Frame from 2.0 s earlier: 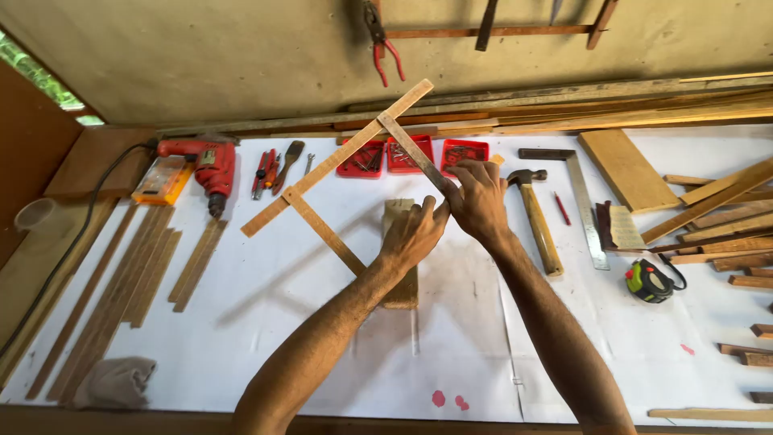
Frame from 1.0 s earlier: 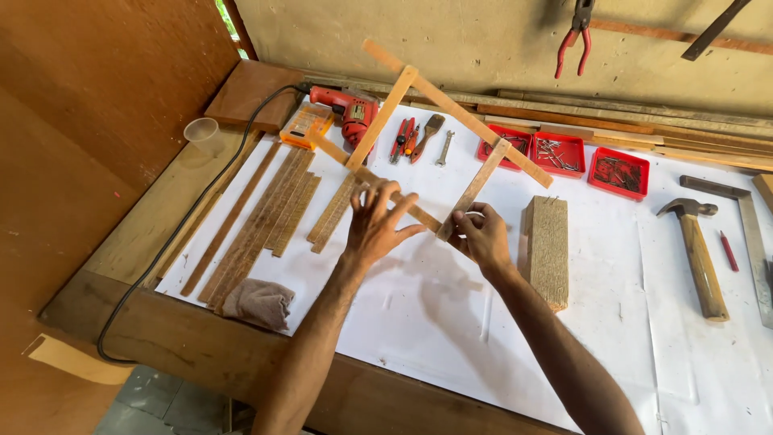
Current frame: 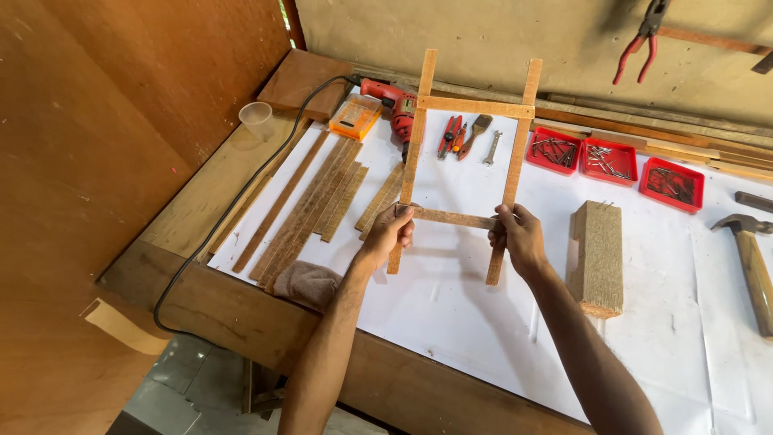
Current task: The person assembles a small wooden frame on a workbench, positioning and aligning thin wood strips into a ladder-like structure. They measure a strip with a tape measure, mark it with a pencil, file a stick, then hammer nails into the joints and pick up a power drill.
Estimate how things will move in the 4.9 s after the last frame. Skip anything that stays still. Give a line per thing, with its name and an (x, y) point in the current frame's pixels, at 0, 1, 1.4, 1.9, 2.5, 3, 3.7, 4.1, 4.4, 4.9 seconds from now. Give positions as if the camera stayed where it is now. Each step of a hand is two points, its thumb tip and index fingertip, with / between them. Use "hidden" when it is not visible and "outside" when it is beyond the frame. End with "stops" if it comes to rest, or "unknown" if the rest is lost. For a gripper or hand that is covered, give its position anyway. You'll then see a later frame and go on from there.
ladder-like wooden frame: (466, 163) (493, 124) (499, 63) (500, 57) (500, 65) (499, 65) (503, 68) (510, 49) stops
left hand: (410, 208)/(411, 220) (440, 174)/(433, 163) (445, 117)/(435, 103) (449, 106)/(439, 94) (450, 113)/(438, 104) (451, 114)/(441, 102) (452, 117)/(440, 108) (449, 115)/(433, 95) (439, 138)/(432, 129) (363, 187)/(357, 181)
right hand: (500, 208)/(494, 214) (524, 175)/(519, 174) (521, 117)/(520, 115) (519, 114)/(520, 113) (520, 115)/(521, 118) (522, 117)/(522, 117) (526, 115)/(524, 116) (530, 113)/(549, 99) (507, 112)/(518, 92) (412, 192)/(407, 177)

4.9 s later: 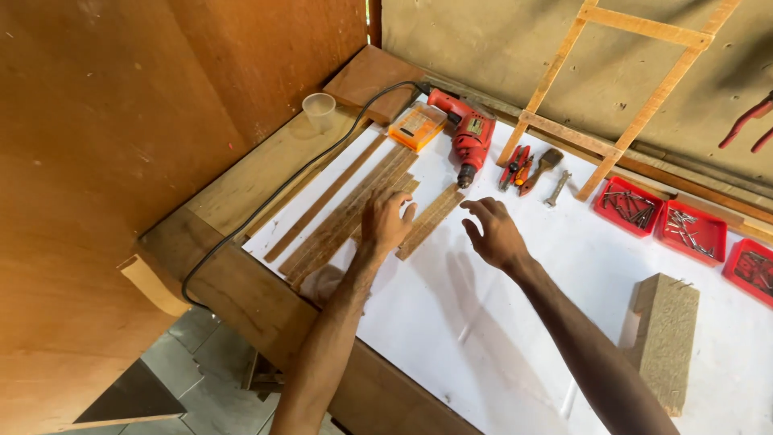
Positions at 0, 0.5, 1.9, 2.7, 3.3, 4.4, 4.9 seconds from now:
thin wooden strip: (341, 208) (341, 208) (360, 188) (490, 245) (607, 297) (648, 322) (649, 320)
left hand: (414, 206)/(408, 198) (361, 204)/(354, 193) (359, 192)/(352, 190) (490, 255)/(480, 239) (611, 312)/(614, 289) (725, 345)/(728, 326) outside
right hand: (465, 223)/(463, 206) (387, 214)/(384, 203) (372, 179)/(370, 171) (606, 264)/(626, 241) (740, 359)/(754, 340) outside outside

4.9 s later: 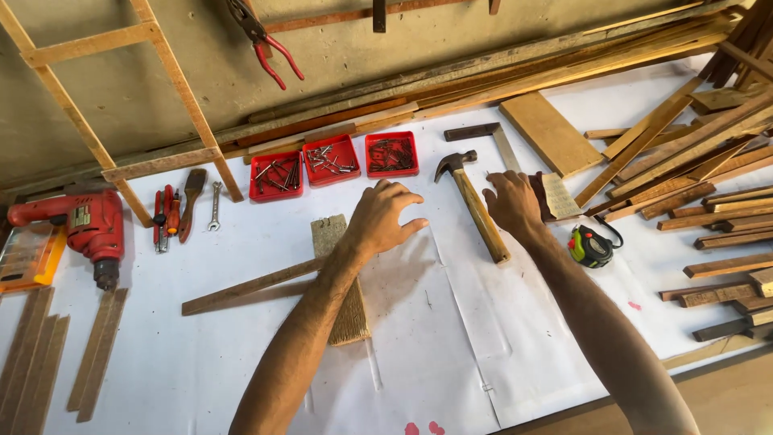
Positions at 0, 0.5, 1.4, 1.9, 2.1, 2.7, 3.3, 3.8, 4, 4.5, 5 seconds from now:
thin wooden strip: (287, 274) (242, 278) (272, 273) (276, 274) stops
thick wooden block: (339, 280) (342, 281) (382, 198) (370, 203) (380, 204) stops
red pencil: (498, 191) (498, 191) (498, 191) (498, 191) (498, 188) (497, 180) (566, 227) (576, 228) (519, 236) (390, 252) (381, 266)
black and green tape measure: (589, 247) (589, 247) (589, 247) (589, 247) (589, 247) (589, 247) (591, 259) (557, 239) (500, 251) (313, 286) (294, 292)
left hand: (428, 225)/(419, 203) (341, 246)/(335, 226) (371, 254)/(365, 234) (392, 241)/(388, 226) (448, 229)/(446, 216) (489, 213)/(481, 200) (509, 233)/(509, 221) (535, 275)/(522, 241) (517, 293)/(495, 226) (331, 291)/(324, 256) (317, 295)/(311, 265)
right hand: (483, 193)/(486, 181) (333, 270)/(358, 219) (372, 218)/(342, 187) (407, 207)/(391, 178) (474, 182)/(476, 167) (498, 192)/(508, 189) (553, 250)/(577, 230) (542, 244)/(565, 228) (489, 248)/(507, 236) (376, 255)/(384, 238) (379, 264)/(372, 253)

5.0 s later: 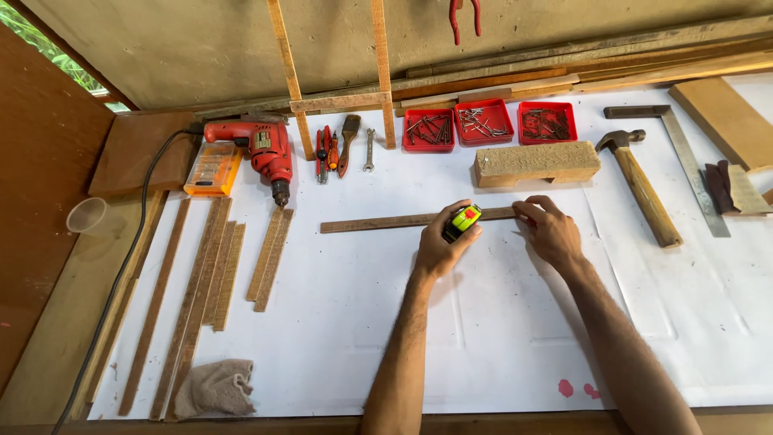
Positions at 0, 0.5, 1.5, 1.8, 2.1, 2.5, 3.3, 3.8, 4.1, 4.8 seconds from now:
thin wooden strip: (417, 220) (422, 237) (411, 233) stops
red pencil: (527, 220) (536, 222) (533, 216) (544, 204) (558, 192) (548, 197) (548, 210) (551, 204) (545, 211) (535, 214)
black and green tape measure: (460, 222) (478, 230) (497, 234) (501, 221) (486, 205) (460, 210) (459, 216) (459, 215) (459, 217) (435, 223)
left hand: (480, 230)/(469, 204) (497, 241)/(487, 215) (512, 232)/(504, 227) (517, 223)/(504, 215) (505, 206)/(494, 208) (460, 222)/(462, 218) (469, 220)/(456, 220) (475, 220)/(459, 219) (469, 224)/(459, 221) (447, 225)/(434, 226)
right hand: (522, 218)/(515, 207) (527, 223)/(522, 208) (511, 229)/(518, 237) (522, 215)/(528, 227) (541, 200)/(542, 213) (532, 202)/(537, 211) (528, 214)/(526, 202) (530, 210)/(530, 209) (528, 215)/(525, 203) (519, 217)/(516, 208)

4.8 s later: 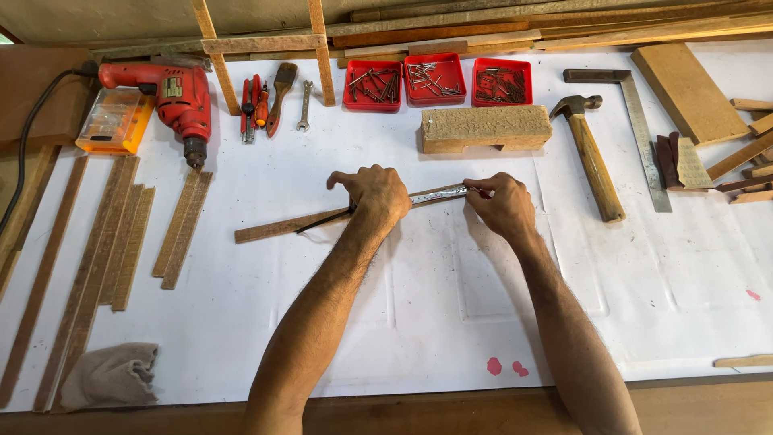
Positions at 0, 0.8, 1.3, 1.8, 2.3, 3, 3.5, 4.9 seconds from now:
red pencil: (486, 192) (484, 152) (429, 159) (431, 168) (431, 171) (435, 171) (452, 157) (649, 198)
black and green tape measure: (377, 203) (377, 204) (374, 206) (374, 205) (374, 205) (375, 204) (379, 204) (569, 202)
left hand: (392, 204)/(378, 205) (392, 200)/(381, 204) (390, 200)/(384, 208) (391, 199)/(382, 206) (392, 199)/(382, 204) (394, 200)/(383, 206) (402, 211)/(390, 208) (594, 233)/(595, 190)
right hand: (470, 195)/(467, 185) (482, 158)/(492, 119) (420, 165)/(410, 166) (418, 176)/(420, 177) (418, 179)/(419, 180) (419, 178)/(421, 180) (437, 154)/(426, 156) (646, 193)/(645, 181)

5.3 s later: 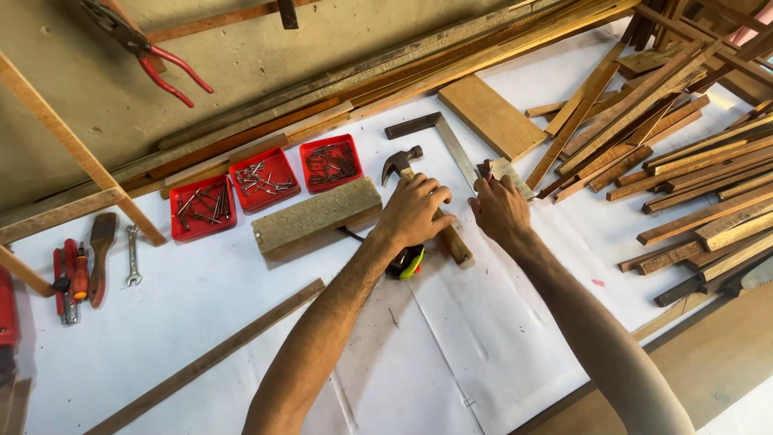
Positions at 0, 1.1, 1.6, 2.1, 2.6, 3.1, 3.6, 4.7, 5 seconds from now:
thin wooden strip: (208, 360) (208, 360) (208, 360) (208, 360) (208, 360) (225, 355) (216, 377) (208, 374) (210, 373)
red pencil: (488, 176) (481, 144) (486, 140) (402, 224) (338, 295) (305, 270) (272, 291) stops
metal try square: (458, 152) (456, 154) (467, 147) (379, 228) (303, 335) (270, 383) (274, 370) (285, 364) (287, 364)
left hand: (455, 221)/(445, 201) (453, 203)/(448, 187) (453, 190)/(450, 174) (340, 209)/(304, 162) (234, 314)/(216, 295) (205, 344)/(203, 321) (219, 335)/(208, 313) (233, 340)/(224, 315) (234, 340)/(226, 314)
right hand: (469, 202)/(479, 190) (450, 171)/(470, 167) (466, 146)/(474, 138) (383, 233)/(382, 226) (312, 311)/(334, 296) (298, 295)/(300, 285) (265, 320)/(252, 302) (254, 313)/(255, 299) (255, 312)/(256, 299)

